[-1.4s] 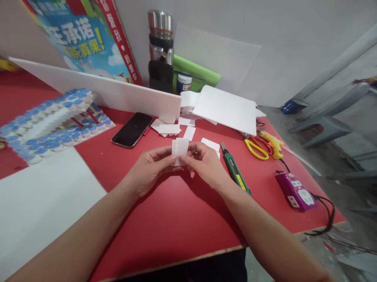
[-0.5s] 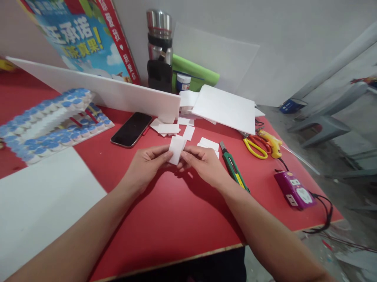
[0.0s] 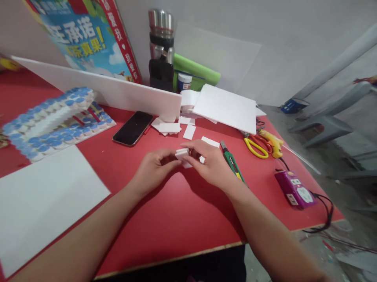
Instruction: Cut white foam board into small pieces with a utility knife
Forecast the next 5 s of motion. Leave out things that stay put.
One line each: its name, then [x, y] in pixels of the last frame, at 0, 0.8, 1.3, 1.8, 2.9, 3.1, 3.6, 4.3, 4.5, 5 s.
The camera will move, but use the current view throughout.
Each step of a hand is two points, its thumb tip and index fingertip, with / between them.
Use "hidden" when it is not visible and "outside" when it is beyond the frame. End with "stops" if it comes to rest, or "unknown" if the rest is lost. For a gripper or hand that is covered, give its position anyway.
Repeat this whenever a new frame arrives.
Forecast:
green utility knife: [232, 164] [232, 164] [232, 164] [232, 164] [232, 164] [232, 164] [232, 164] [232, 164] [237, 162] [243, 166]
small white foam board rectangle: [183, 156] [183, 156] [190, 151] [186, 151] [183, 150] [181, 151] [181, 153] [182, 161] stops
small white foam board rectangle: [183, 153] [183, 154] [190, 153] [186, 153] [184, 151] [182, 152] [181, 155] [182, 162] stops
small white foam board rectangle: [183, 150] [183, 151] [189, 154] [186, 154] hidden hidden hidden [203, 161] stops
left hand: [182, 161]/[182, 161] [184, 160]/[179, 162] [177, 149]/[181, 152] [183, 155]/[182, 146] [180, 157]/[180, 148] [178, 156]/[179, 147] [177, 157]/[178, 155] [180, 164]/[179, 168] stops
right hand: [185, 156]/[179, 149] [187, 162]/[177, 145] [192, 150]/[192, 149] [188, 150]/[189, 151] [181, 152]/[184, 150] [178, 154]/[182, 152] [177, 157]/[184, 158] [223, 152]/[227, 156] [228, 162]/[236, 160] [240, 172]/[236, 164]

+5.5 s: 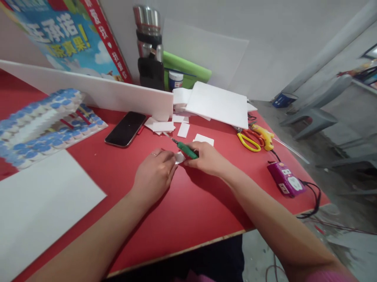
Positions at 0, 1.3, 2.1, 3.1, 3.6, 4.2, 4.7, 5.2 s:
green utility knife: [188, 150] [175, 162] [175, 161] [177, 158] [180, 155] [203, 162] [198, 169] [198, 173]
small white foam board rectangle: [177, 159] [169, 167] [169, 167] [170, 165] [177, 159] stops
small white foam board rectangle: [178, 160] [163, 172] [163, 172] [167, 169] [174, 165] [181, 159] [178, 161] [178, 162]
left hand: [177, 163]/[176, 165] [161, 165]/[169, 163] [160, 170]/[169, 171] [162, 168]/[170, 170] [175, 164]/[177, 163] [179, 163]/[178, 165] stops
right hand: [185, 162]/[187, 160] [179, 168]/[185, 164] [180, 168]/[184, 163] [182, 166]/[181, 161] [181, 165]/[183, 161] [198, 166]/[190, 159] [194, 170]/[183, 153] [197, 169]/[188, 163]

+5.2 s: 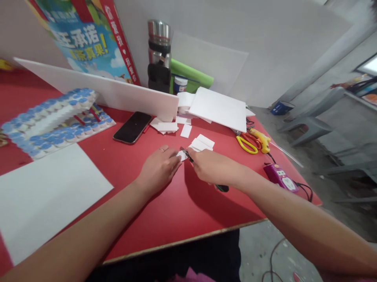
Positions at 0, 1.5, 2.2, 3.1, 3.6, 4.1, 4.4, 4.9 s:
green utility knife: [200, 167] [221, 183] [192, 154] [208, 153] [201, 149] [195, 146] [190, 148] [190, 148]
small white foam board rectangle: [180, 157] [171, 153] [158, 141] stops
small white foam board rectangle: [181, 157] [175, 158] [175, 158] [172, 153] [172, 153] [177, 154] stops
small white foam board rectangle: hidden [197, 153] hidden [196, 153] [189, 154] [180, 155] [176, 156] [176, 157]
left hand: [181, 159]/[179, 162] [175, 153]/[172, 146] [163, 144]/[164, 135] [171, 152]/[173, 150] [173, 151]/[173, 151] [174, 153]/[175, 151] [177, 154]/[177, 153] [175, 156]/[177, 155]
right hand: [199, 165]/[190, 160] [212, 183]/[219, 188] [185, 156]/[189, 156] [199, 160]/[204, 157] [192, 159]/[195, 152] [186, 157]/[184, 150] [182, 158]/[186, 156] [183, 157]/[186, 155]

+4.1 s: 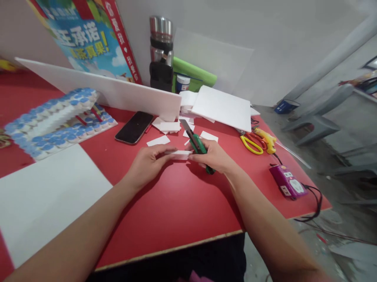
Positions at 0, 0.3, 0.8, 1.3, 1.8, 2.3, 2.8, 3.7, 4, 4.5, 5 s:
green utility knife: [198, 146] [193, 149] [193, 148] [199, 149] [206, 147] [216, 141] [189, 159] [205, 152] [204, 152] [202, 150] [199, 152]
small white foam board rectangle: [158, 141] [158, 141] [158, 141] [158, 141] [158, 141] [160, 142] [160, 142] [184, 151] [183, 150] [184, 152] [184, 154]
small white foam board rectangle: [180, 155] [178, 154] [179, 155] [181, 156] [189, 152] [201, 141] [199, 142] hidden hidden hidden hidden
small white foam board rectangle: [182, 156] [178, 157] [179, 158] [176, 160] [178, 160] [177, 162] [176, 162] [186, 154] [184, 151] stops
left hand: [177, 154]/[177, 152] [180, 155]/[180, 153] [177, 156]/[179, 156] [175, 157]/[175, 156] [176, 158]/[175, 158] [163, 147]/[164, 142] [158, 146]/[158, 143] [179, 157]/[181, 145] [180, 157]/[181, 144] [181, 157]/[182, 156] [181, 155]/[180, 154]
right hand: [189, 158]/[187, 150] [184, 159]/[189, 156] [186, 158]/[189, 155] [187, 162]/[186, 150] [194, 158]/[200, 155] [206, 148]/[211, 147] [180, 170]/[186, 163] [193, 153]/[195, 148] [193, 150]/[195, 146] [184, 152]/[193, 149] [183, 155]/[189, 150]

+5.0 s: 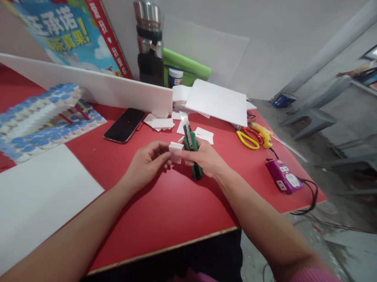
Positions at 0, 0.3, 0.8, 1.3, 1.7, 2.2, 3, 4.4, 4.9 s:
green utility knife: [192, 149] [191, 155] [195, 146] [200, 152] [199, 155] [199, 155] [202, 157] [200, 154] [200, 154]
small white foam board rectangle: [176, 152] [177, 157] [181, 158] [179, 149] [180, 147] stops
small white foam board rectangle: [177, 149] [178, 154] [182, 157] [180, 150] stops
left hand: [173, 153]/[172, 152] [179, 159]/[175, 157] [180, 161]/[176, 158] [179, 159]/[171, 153] [180, 157]/[173, 145] [179, 157]/[172, 146] [177, 158]/[173, 145] [178, 157]/[173, 144] [175, 155]/[170, 140]
right hand: [174, 153]/[182, 147] [176, 167]/[182, 155] [178, 152]/[186, 151] [184, 139]/[197, 146] [184, 139]/[193, 145] [184, 140]/[193, 145] [187, 134]/[193, 145] stops

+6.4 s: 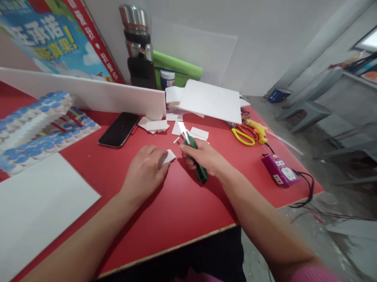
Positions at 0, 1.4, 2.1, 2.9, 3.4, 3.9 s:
green utility knife: [194, 156] [187, 163] [194, 175] [199, 174] stops
small white foam board rectangle: [167, 158] [167, 158] [167, 158] [152, 139] [159, 148] [137, 132]
small white foam board rectangle: [168, 160] [169, 158] [168, 159] [153, 140] [161, 147] [170, 121]
left hand: [170, 159]/[168, 159] [168, 159]/[167, 164] [168, 159]/[167, 166] [157, 140]/[152, 131] [166, 149]/[162, 132] [139, 136]/[132, 128]
right hand: [176, 146]/[186, 149] [188, 165]/[182, 160] [206, 183]/[193, 166] [204, 179]/[194, 165] [161, 142]/[161, 144] [176, 123]/[175, 110]

